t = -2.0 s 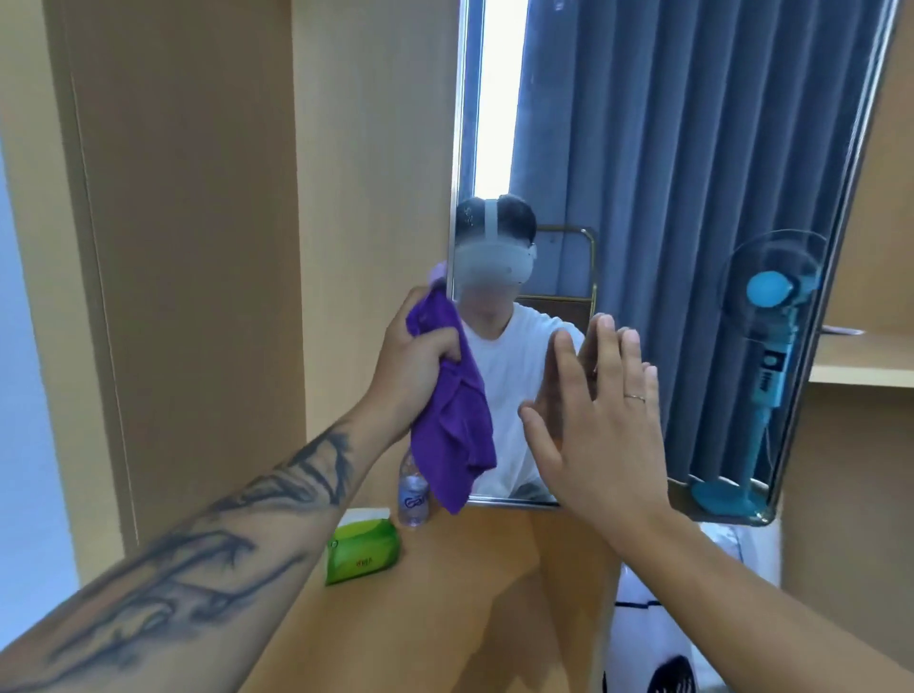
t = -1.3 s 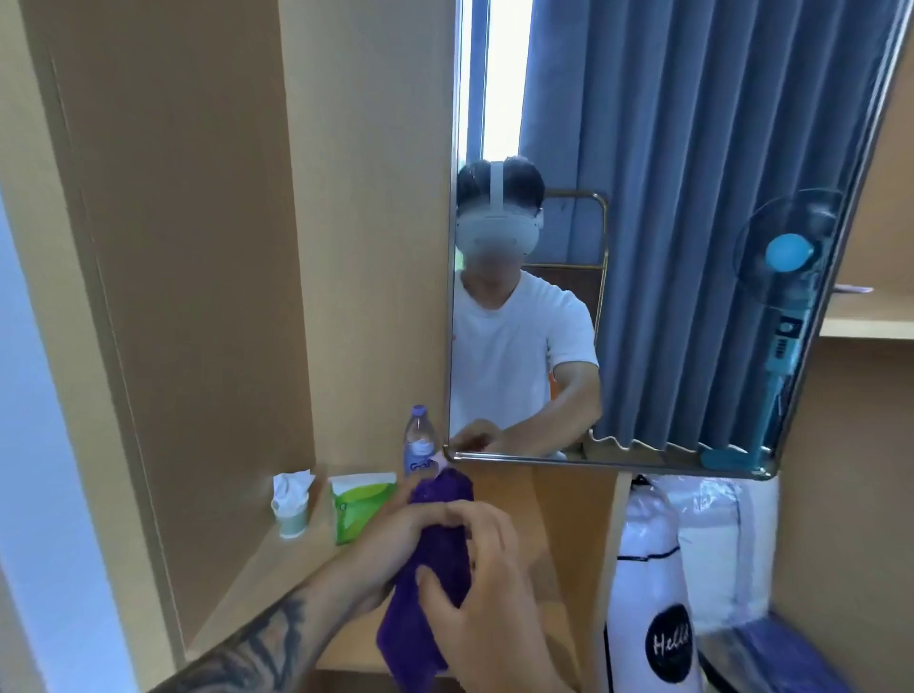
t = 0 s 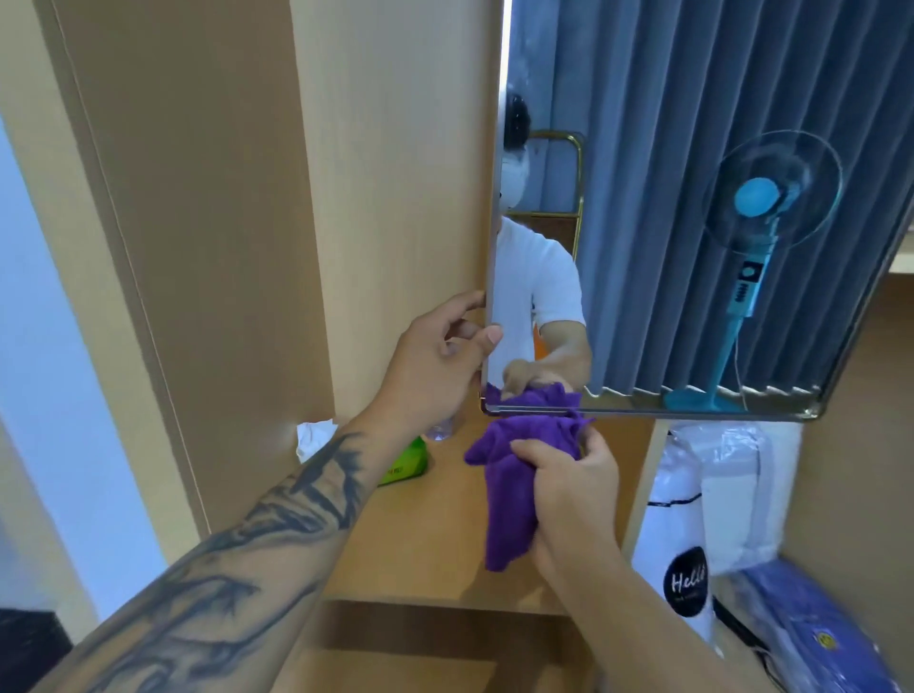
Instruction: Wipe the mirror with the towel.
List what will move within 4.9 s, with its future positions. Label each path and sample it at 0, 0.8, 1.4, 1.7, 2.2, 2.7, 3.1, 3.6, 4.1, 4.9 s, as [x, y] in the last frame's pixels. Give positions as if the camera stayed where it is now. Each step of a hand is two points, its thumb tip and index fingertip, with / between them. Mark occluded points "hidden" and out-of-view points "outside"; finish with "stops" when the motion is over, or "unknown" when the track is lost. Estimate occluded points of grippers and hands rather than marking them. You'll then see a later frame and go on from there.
purple towel: [514, 472] [587, 467] [608, 470] [507, 474] [591, 471] [577, 473] [532, 473] [632, 474] [758, 473] [715, 465]
metal-framed mirror: [685, 207] [683, 223] [685, 235] [686, 233] [689, 229] [686, 244] [683, 248] [684, 251] [669, 247] [665, 245]
left hand: [492, 330]/[489, 298] [490, 330]/[491, 296] [490, 329]/[495, 300] [490, 328]/[488, 298] [492, 329]/[506, 324] [492, 330]/[498, 320] [495, 333]/[509, 325] [493, 333]/[507, 326] [492, 326]/[512, 330] [488, 322]/[521, 316]
right hand: [515, 447]/[551, 414] [584, 440]/[635, 417] [605, 443]/[639, 419] [509, 456]/[543, 423] [599, 448]/[628, 422] [583, 448]/[612, 423] [538, 449]/[566, 421] [629, 451]/[652, 434] [764, 464]/[785, 442] [719, 446]/[753, 429]

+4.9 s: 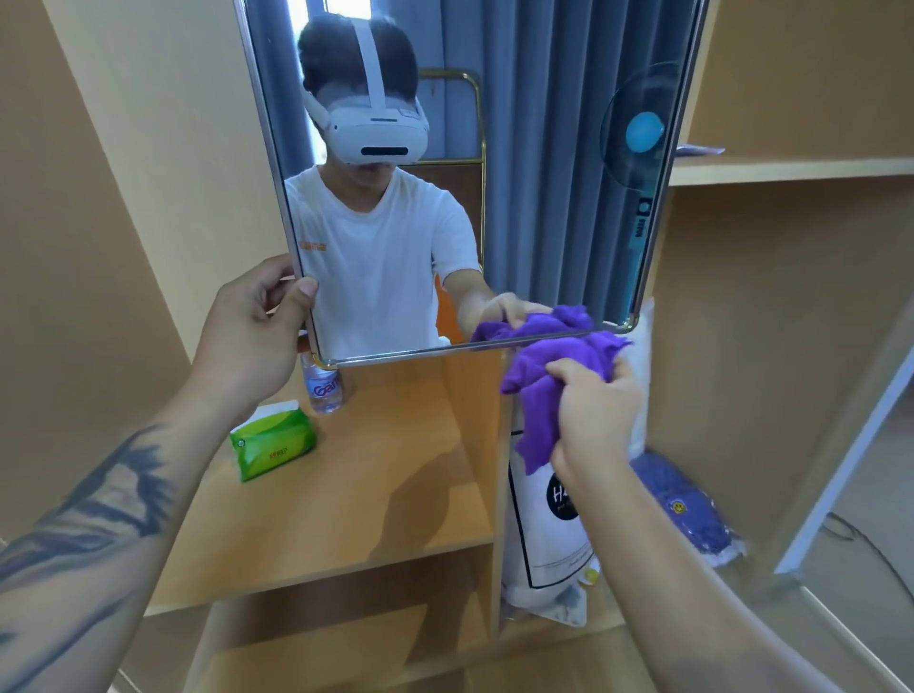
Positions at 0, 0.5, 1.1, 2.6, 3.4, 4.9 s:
purple towel: [548, 386] [570, 377] [572, 374] [666, 248] [682, 238] [669, 318]
metal-framed mirror: [476, 174] [476, 170] [475, 174] [476, 141] [457, 44] [465, 50]
left hand: [304, 277]/[332, 266] [305, 280]/[329, 260] [306, 278]/[334, 270] [307, 277]/[322, 265] [538, 274]/[551, 165] [523, 290]/[542, 178]
right hand: [551, 368]/[575, 346] [576, 361]/[619, 337] [578, 358]/[627, 334] [654, 261]/[669, 207] [668, 254]/[663, 189] [660, 335]/[642, 271]

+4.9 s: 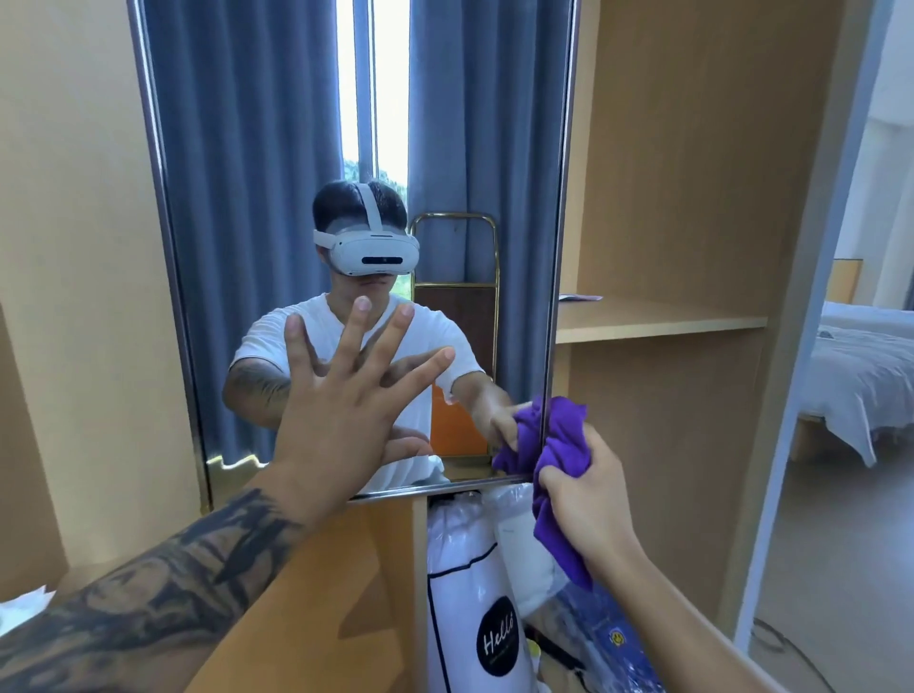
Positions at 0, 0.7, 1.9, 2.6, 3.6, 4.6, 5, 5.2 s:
purple towel: [561, 464] [562, 449] [577, 316] [575, 301] [581, 161] [556, 339] [562, 179] [553, 306]
metal-framed mirror: [368, 246] [369, 238] [354, 172] [351, 148] [356, 143] [355, 179] [358, 177] [352, 182]
left hand: [428, 442]/[440, 344] [421, 446]/[436, 346] [475, 250]/[454, 133] [480, 263]/[455, 130] [480, 261]/[455, 125] [476, 264]/[452, 129] [476, 261]/[450, 134] [478, 245]/[455, 136]
right hand: [557, 480]/[534, 422] [556, 463]/[535, 402] [575, 336]/[551, 279] [569, 310]/[548, 254] [583, 180]/[557, 131] [554, 379]/[530, 314] [561, 208]/[539, 142] [551, 329]/[531, 264]

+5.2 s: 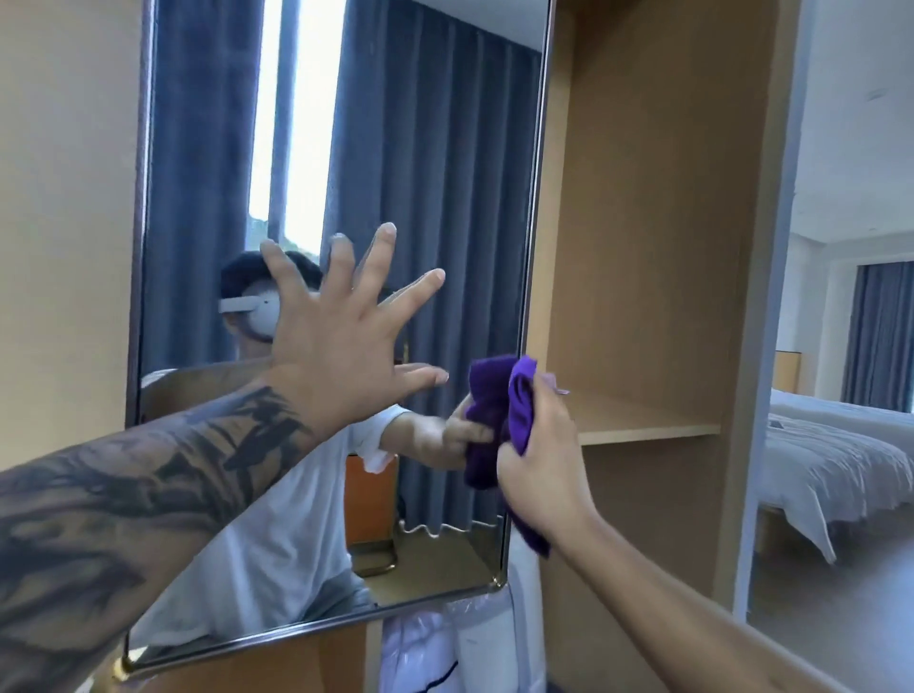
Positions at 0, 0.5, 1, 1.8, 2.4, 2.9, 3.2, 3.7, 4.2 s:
purple towel: [521, 421] [534, 313] [544, 256] [546, 259] [551, 251] [555, 220] [548, 309] [554, 207] [544, 227]
metal-framed mirror: [336, 300] [330, 269] [329, 296] [333, 271] [337, 253] [336, 267] [337, 267] [331, 260] [333, 194]
left hand: [451, 365]/[436, 264] [475, 260]/[470, 181] [472, 261]/[471, 178] [474, 261]/[475, 177] [473, 260]/[473, 178] [472, 258]/[472, 180] [471, 259]/[474, 175] [473, 259]/[474, 177] [465, 256]/[462, 183]
right hand: [519, 444]/[501, 380] [528, 326]/[512, 282] [548, 268]/[527, 240] [541, 269]/[525, 238] [547, 267]/[529, 229] [547, 227]/[539, 200] [537, 320]/[524, 279] [548, 219]/[538, 188] [543, 244]/[525, 211]

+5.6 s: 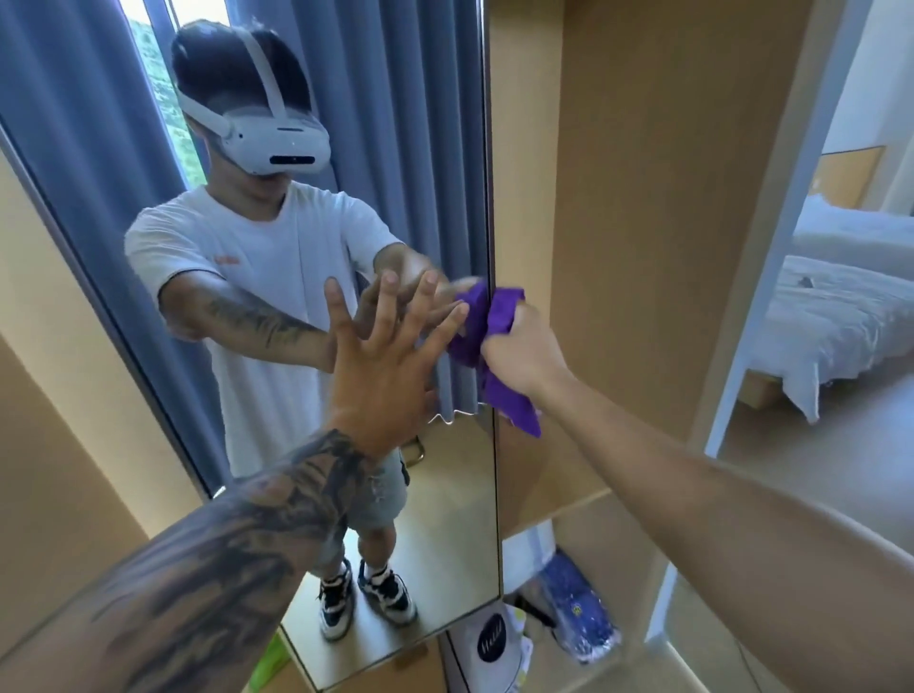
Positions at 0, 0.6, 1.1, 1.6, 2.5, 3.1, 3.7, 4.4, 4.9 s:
purple towel: [504, 357] [510, 429] [502, 411] [504, 329] [503, 469] [496, 411] [506, 270] [503, 262] [499, 193]
metal-framed mirror: [314, 329] [310, 316] [309, 320] [309, 318] [307, 313] [304, 304] [302, 287] [282, 273] [284, 265]
left hand: [442, 377]/[460, 297] [435, 385]/[457, 297] [432, 374]/[454, 296] [426, 378]/[451, 297] [446, 371]/[458, 295] [443, 382]/[456, 295] [433, 387]/[452, 295] [437, 216]/[430, 107] [418, 232]/[426, 110]
right hand: [495, 347]/[474, 330] [511, 424]/[494, 418] [498, 402]/[478, 388] [501, 318]/[469, 300] [502, 459]/[485, 444] [501, 402]/[481, 388] [504, 264]/[486, 247] [502, 250]/[469, 228] [493, 180]/[461, 146]

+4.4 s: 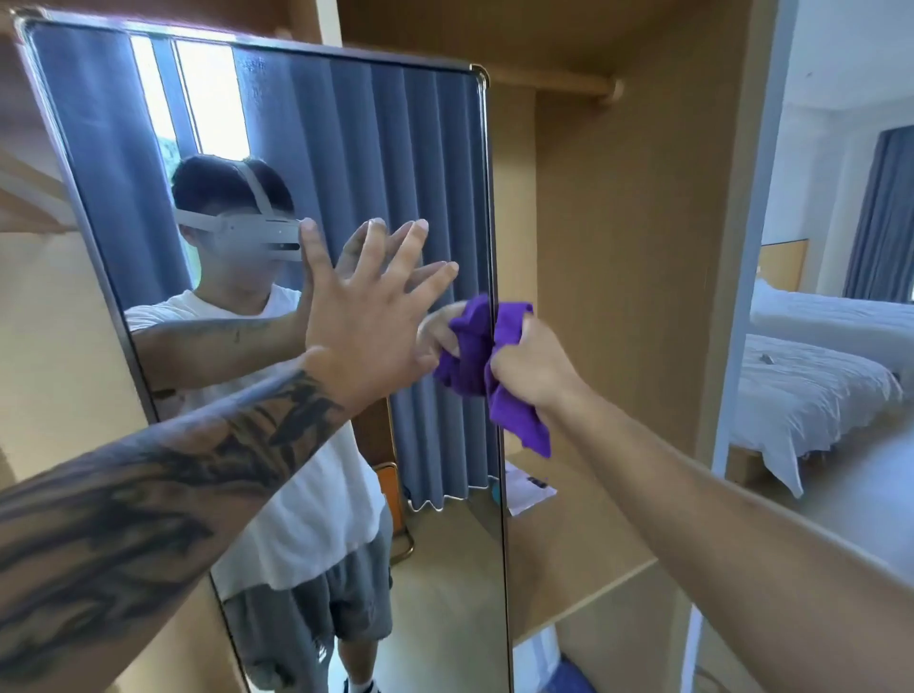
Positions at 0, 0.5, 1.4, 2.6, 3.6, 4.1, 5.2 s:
purple towel: [510, 374] [506, 320] [500, 298] [504, 402] [502, 389] [492, 183] [499, 304]
metal-framed mirror: [321, 393] [320, 384] [318, 376] [314, 375] [317, 381] [312, 347] [306, 333]
left hand: [456, 341]/[450, 257] [437, 351]/[446, 258] [440, 359]/[446, 258] [447, 357]/[446, 255] [446, 353]/[444, 256] [425, 219]/[416, 113] [432, 239]/[410, 105]
right hand: [509, 365]/[479, 345] [501, 311]/[473, 284] [493, 292]/[473, 268] [503, 422]/[480, 386] [502, 396]/[478, 364] [483, 188]/[478, 160] [496, 301]/[469, 269]

